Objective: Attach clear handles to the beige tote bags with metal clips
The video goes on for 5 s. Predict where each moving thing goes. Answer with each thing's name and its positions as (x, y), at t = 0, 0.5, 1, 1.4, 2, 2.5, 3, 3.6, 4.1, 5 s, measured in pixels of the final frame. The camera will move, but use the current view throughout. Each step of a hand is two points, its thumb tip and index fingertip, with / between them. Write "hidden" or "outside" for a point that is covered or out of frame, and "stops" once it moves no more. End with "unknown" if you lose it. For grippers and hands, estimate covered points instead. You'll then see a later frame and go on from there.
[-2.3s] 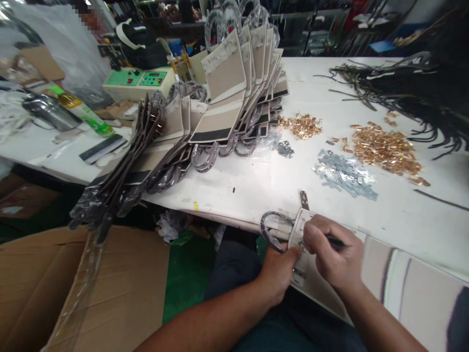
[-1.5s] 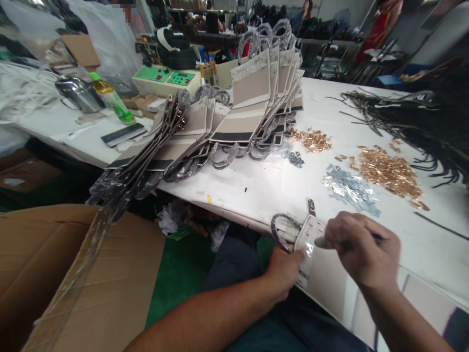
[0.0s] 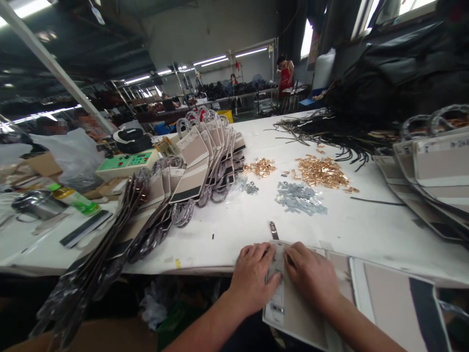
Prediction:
beige striped tote bag panel with clear handle: (348, 298) (344, 291) (340, 301) (326, 297) (325, 296) (324, 292) (332, 307) stops
black-handled metal hand tool: (292, 260) (286, 256) (287, 256) (316, 214) (313, 209) (312, 207) (295, 235) (284, 243) (285, 245) (308, 216)
small silver metal backing plate: hidden hidden hidden hidden hidden (305, 213) (283, 241) (274, 251) (275, 253) (278, 254)
right hand: (290, 257)/(289, 260) (288, 256)/(286, 260) (287, 252)/(287, 256) (310, 214)/(309, 214) (310, 213)/(307, 213) (308, 212)/(308, 213) (284, 243)/(286, 246) (278, 253)/(279, 255) (278, 252)/(278, 255) (293, 223)/(295, 223)

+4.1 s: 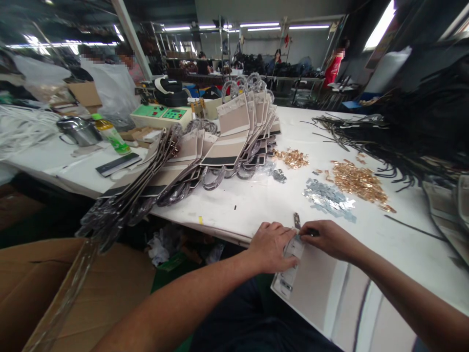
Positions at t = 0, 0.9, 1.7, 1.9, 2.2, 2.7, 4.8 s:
black-handled metal hand tool: (311, 233) (348, 213) (311, 233) (309, 237) (311, 234) (314, 233) (327, 224)
left hand: (300, 262)/(298, 232) (300, 262)/(298, 233) (299, 261)/(297, 232) (299, 262)/(298, 232) (296, 235)/(293, 227) (302, 236)/(293, 236) (303, 234)/(293, 237)
right hand: (302, 236)/(300, 240) (330, 215)/(328, 216) (303, 238)/(302, 238) (304, 239)/(304, 240) (304, 238)/(305, 240) (306, 237)/(307, 238) (322, 204)/(330, 223)

